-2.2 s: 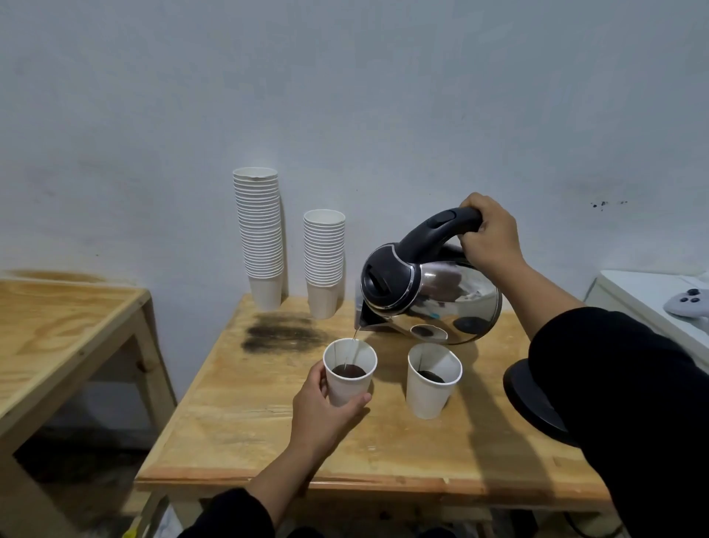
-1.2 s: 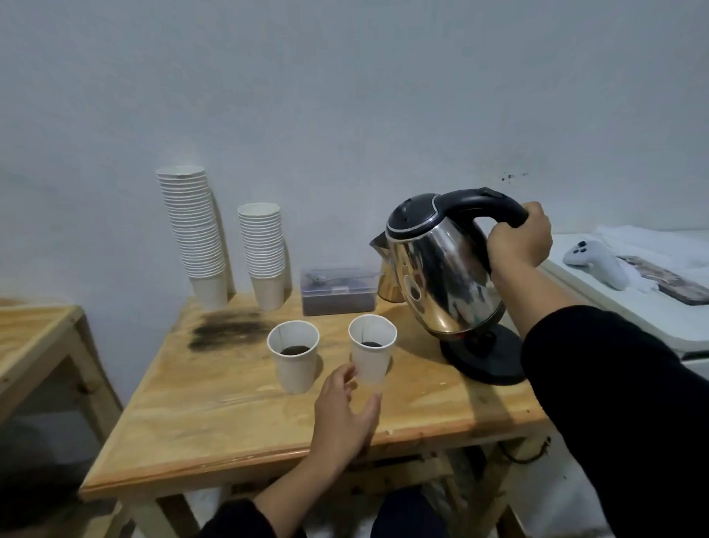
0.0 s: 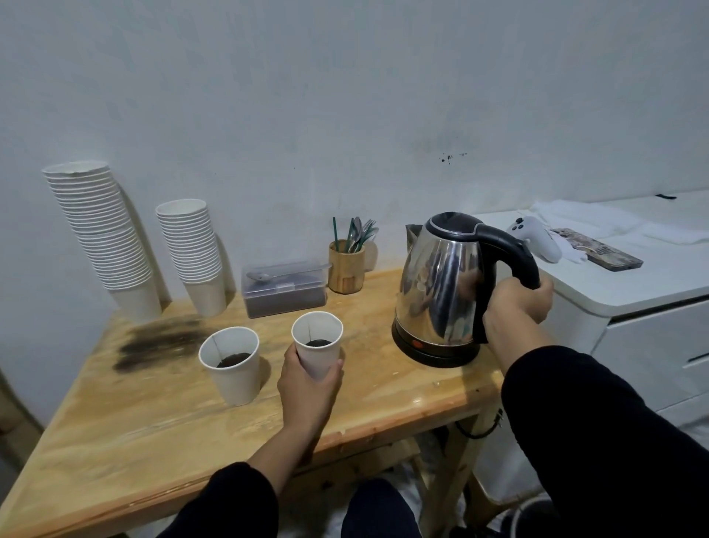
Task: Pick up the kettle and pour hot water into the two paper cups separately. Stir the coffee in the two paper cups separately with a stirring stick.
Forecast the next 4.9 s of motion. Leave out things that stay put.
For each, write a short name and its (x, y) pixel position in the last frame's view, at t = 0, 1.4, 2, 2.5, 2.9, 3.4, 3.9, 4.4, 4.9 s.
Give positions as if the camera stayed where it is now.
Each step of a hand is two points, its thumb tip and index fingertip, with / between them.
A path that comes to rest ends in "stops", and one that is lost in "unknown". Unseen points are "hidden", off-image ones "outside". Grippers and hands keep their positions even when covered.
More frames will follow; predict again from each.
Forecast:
steel electric kettle with black handle: (452, 286) (457, 270) stops
green stirring stick: hidden hidden hidden hidden hidden (363, 226) (363, 216) (341, 277) (311, 313)
left hand: (342, 358)/(303, 337) (342, 368)/(312, 348) (342, 368)/(314, 349) (342, 367)/(315, 346) stops
right hand: (514, 290)/(521, 274) (371, 233)/(370, 233) (365, 237)/(366, 233) (365, 238)/(365, 233) (365, 238)/(364, 230) (371, 217)/(369, 215) (372, 205)/(373, 203) (354, 244)/(350, 236) (312, 295)/(311, 304)

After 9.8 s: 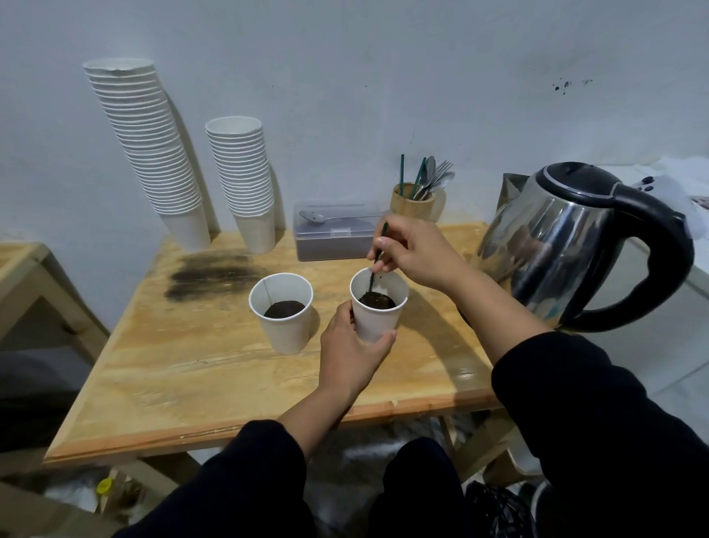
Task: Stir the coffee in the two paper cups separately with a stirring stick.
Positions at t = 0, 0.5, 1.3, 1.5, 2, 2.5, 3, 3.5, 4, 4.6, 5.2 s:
left hand: (394, 329)/(363, 300) (395, 329)/(364, 300) (394, 329)/(365, 304) (394, 330)/(364, 302) (394, 330)/(364, 301) (394, 331)/(364, 302) (400, 326)/(356, 288) (392, 319)/(351, 284) (341, 314)/(314, 271) (312, 322)/(247, 289) (318, 317)/(268, 299)
right hand: (379, 238)/(377, 248) (375, 244)/(374, 254) (379, 242)/(377, 251) (372, 250)/(374, 260) (372, 247)/(369, 256) (376, 247)/(378, 257) (380, 242)/(378, 231) (402, 238)/(395, 234) (389, 233)/(382, 234) (390, 229)/(381, 228) (400, 190)/(396, 190)

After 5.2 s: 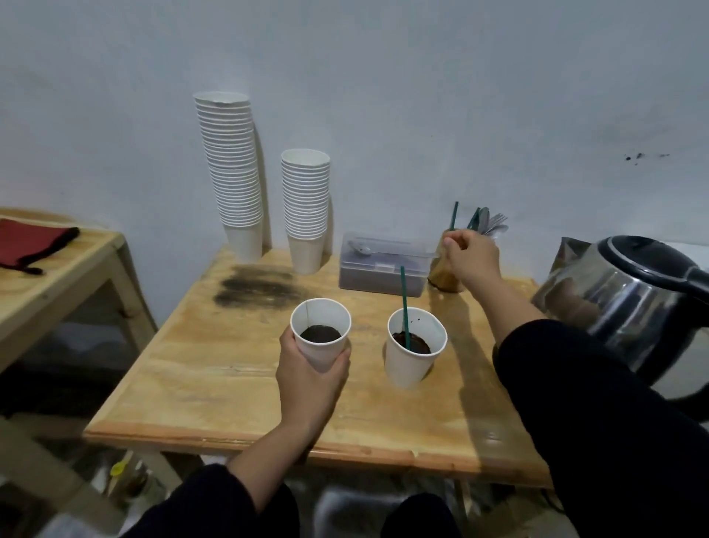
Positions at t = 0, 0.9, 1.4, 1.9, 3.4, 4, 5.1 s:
green stirring stick: (452, 224) (451, 229) (460, 213) (412, 191) (311, 306) (297, 303) (307, 303)
right hand: (449, 237)/(444, 235) (447, 233)/(442, 231) (461, 204)/(454, 197) (421, 174)/(438, 153) (318, 284)/(324, 292) (313, 283)/(311, 291) (316, 279)/(316, 283)

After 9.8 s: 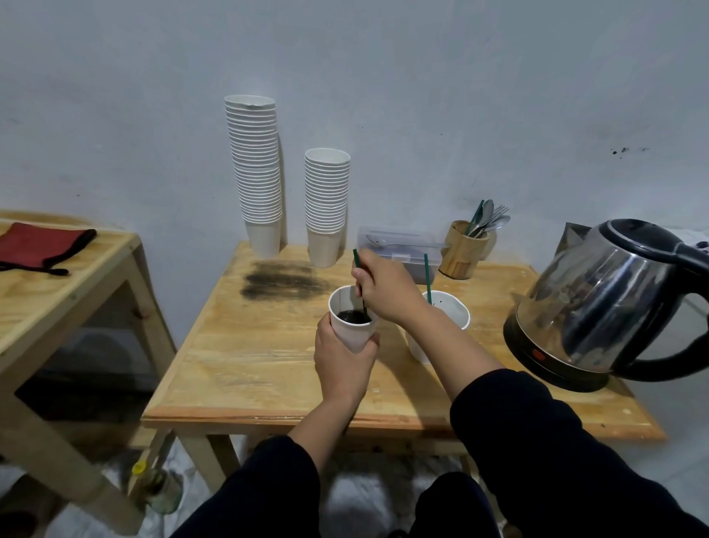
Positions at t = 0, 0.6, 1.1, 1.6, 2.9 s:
green stirring stick: (361, 286) (345, 287) (346, 287) (359, 289) (363, 286)

